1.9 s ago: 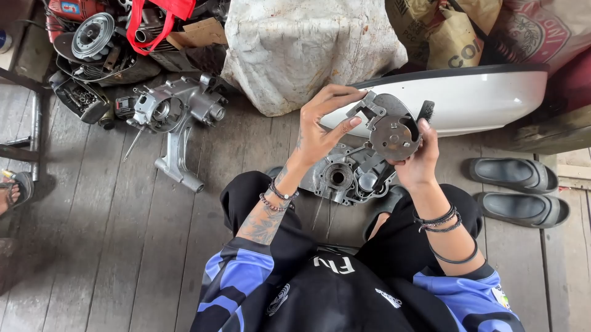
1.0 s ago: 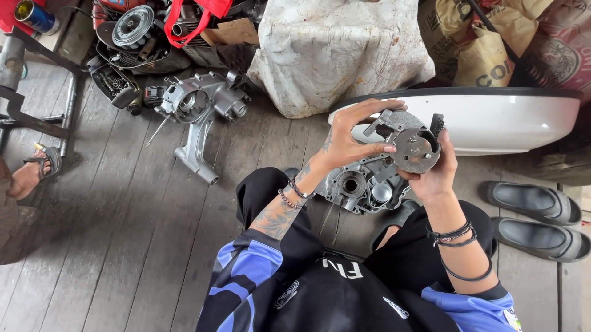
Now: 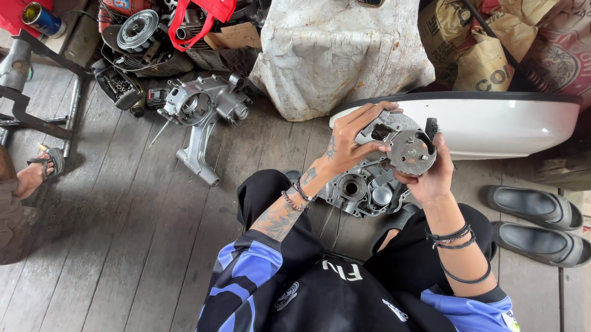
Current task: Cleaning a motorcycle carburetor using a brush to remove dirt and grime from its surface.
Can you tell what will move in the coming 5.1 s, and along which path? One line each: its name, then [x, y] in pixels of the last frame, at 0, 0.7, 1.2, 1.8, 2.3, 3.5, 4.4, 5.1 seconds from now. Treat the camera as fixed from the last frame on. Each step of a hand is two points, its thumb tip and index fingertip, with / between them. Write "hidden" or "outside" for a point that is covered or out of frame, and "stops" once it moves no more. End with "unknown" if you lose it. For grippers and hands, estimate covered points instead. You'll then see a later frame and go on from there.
grey metal carburetor with round plate: [404, 143] [402, 145] [406, 144] [406, 148] [406, 145] [401, 157] [401, 156] [351, 101]
small black brush: [431, 130] [432, 134] [435, 129] [429, 130] [433, 128] [428, 129] [429, 128] [422, 139]
left hand: [396, 149]/[396, 104] [398, 150]/[398, 104] [399, 149]/[403, 109] [391, 152]/[396, 122] [400, 154]/[403, 115] [400, 188]/[415, 134] [399, 185]/[413, 132] [327, 90]/[363, 82]
right hand: [444, 133]/[410, 146] [432, 145]/[412, 149] [440, 133]/[416, 146] [435, 137]/[415, 152] [437, 134]/[418, 146] [441, 133]/[410, 130] [442, 126]/[408, 130] [427, 144]/[418, 115]

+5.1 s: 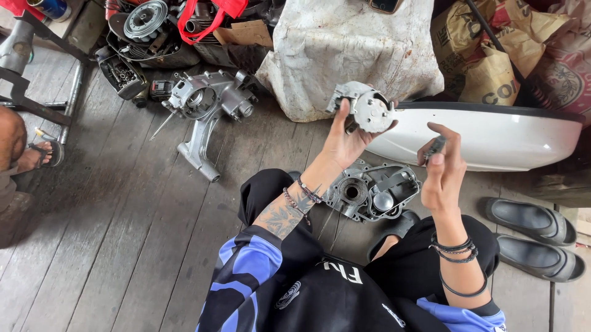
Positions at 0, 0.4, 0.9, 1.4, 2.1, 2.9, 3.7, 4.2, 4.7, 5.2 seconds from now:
grey metal carburetor with round plate: [364, 107] [375, 116] [380, 117] [374, 121] [365, 116] stops
small black brush: [435, 149] [422, 136] [407, 136] [406, 140] [398, 142] [396, 146] [395, 146] [398, 144] [393, 151] [394, 149]
left hand: [341, 94]/[377, 88] [373, 114]/[385, 88] [396, 128]/[392, 96] [395, 135]/[390, 101] [387, 125]/[382, 98] stops
right hand: [441, 155]/[431, 125] [430, 146]/[430, 127] [409, 147]/[414, 137] [404, 154]/[413, 149] [399, 149]/[408, 150] [395, 154]/[405, 148] [394, 157]/[405, 154] [396, 152]/[408, 150] [392, 160]/[403, 158] [393, 160]/[403, 157]

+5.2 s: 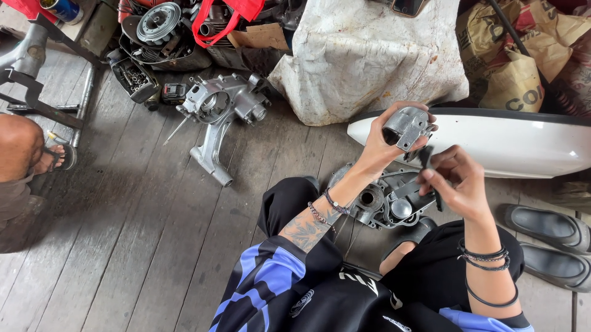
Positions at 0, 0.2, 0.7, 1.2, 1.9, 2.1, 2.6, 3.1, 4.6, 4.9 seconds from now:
right hand: [425, 172]/[435, 169] [430, 164]/[441, 163] [423, 175]/[435, 174] [433, 163]/[446, 165] [429, 165]/[442, 168] [421, 173]/[435, 172] [429, 164]/[442, 165] [424, 171]/[437, 168] [422, 169]/[433, 165] [422, 168]/[433, 165]

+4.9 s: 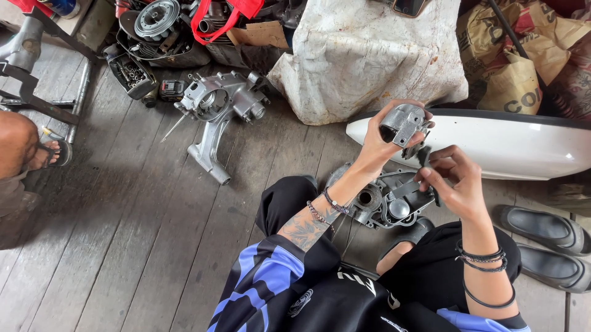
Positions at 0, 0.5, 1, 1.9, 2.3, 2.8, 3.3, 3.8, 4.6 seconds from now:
grey metal carburetor with round plate: [403, 126] [406, 126] [411, 131] [408, 128] [406, 127] [404, 125] [413, 135] [422, 144] [421, 144]
small black brush: [424, 160] [417, 164] [430, 156] [425, 159] [421, 159] [414, 161] [427, 179] stops
left hand: [424, 133]/[422, 109] [431, 139]/[425, 109] [437, 147]/[429, 113] [432, 142]/[425, 112] [427, 136]/[423, 113] [427, 133]/[420, 108] [437, 149]/[429, 115] [438, 159]/[435, 121] [436, 159]/[433, 124]
right hand: [422, 169]/[433, 166] [417, 173]/[421, 165] [426, 167]/[430, 160] [421, 168]/[426, 162] [421, 172]/[425, 163] [412, 173]/[411, 168] [425, 167]/[425, 163] [434, 164]/[441, 159] [435, 168]/[444, 163]

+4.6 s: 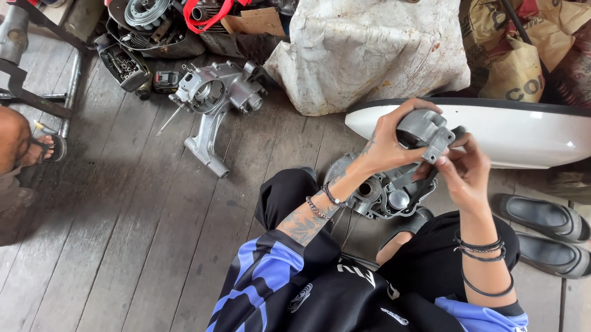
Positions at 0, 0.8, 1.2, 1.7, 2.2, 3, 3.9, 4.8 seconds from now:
grey metal carburetor with round plate: [425, 134] [427, 132] [418, 123] [417, 122] [424, 127] [413, 120] [402, 116] [416, 130]
small black brush: [432, 172] [425, 180] [416, 183] [417, 183] [421, 180] [415, 176] [415, 156] [416, 176]
left hand: [441, 150]/[438, 113] [433, 144]/[438, 113] [436, 134]/[432, 100] [436, 133]/[430, 99] [440, 139]/[435, 106] [440, 130]/[427, 98] [430, 127]/[419, 97] [443, 145]/[435, 107]
right hand: [438, 159]/[447, 153] [432, 160]/[436, 155] [415, 168]/[422, 164] [415, 166]/[421, 161] [426, 159]/[432, 152] [413, 166]/[419, 160] [411, 165]/[413, 160] [420, 167]/[430, 163]

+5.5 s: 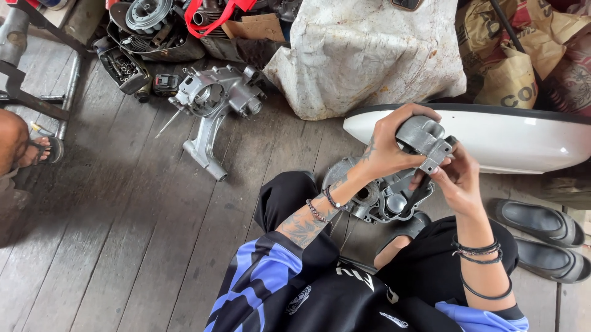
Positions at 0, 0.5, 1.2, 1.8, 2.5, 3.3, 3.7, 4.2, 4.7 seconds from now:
grey metal carburetor with round plate: [424, 141] [421, 140] [420, 140] [418, 136] [386, 117] [408, 127] [412, 117] [468, 106] [448, 118]
small black brush: [425, 181] [418, 187] [416, 184] [413, 186] [402, 164] [478, 149] [502, 155] [524, 153] [462, 148]
left hand: [444, 160]/[436, 122] [445, 160]/[440, 118] [444, 158]/[437, 115] [444, 153]/[433, 113] [383, 101]/[391, 95] [388, 108]/[428, 118] [395, 99]/[438, 107] [453, 107]/[472, 92] [452, 139]/[460, 99]
right hand: [431, 169]/[430, 149] [419, 169]/[424, 163] [425, 165]/[427, 153] [418, 169]/[420, 156] [405, 176]/[405, 169] [479, 163]/[484, 159] [502, 165]/[496, 165] [528, 166]/[535, 151] [461, 154]/[467, 154]

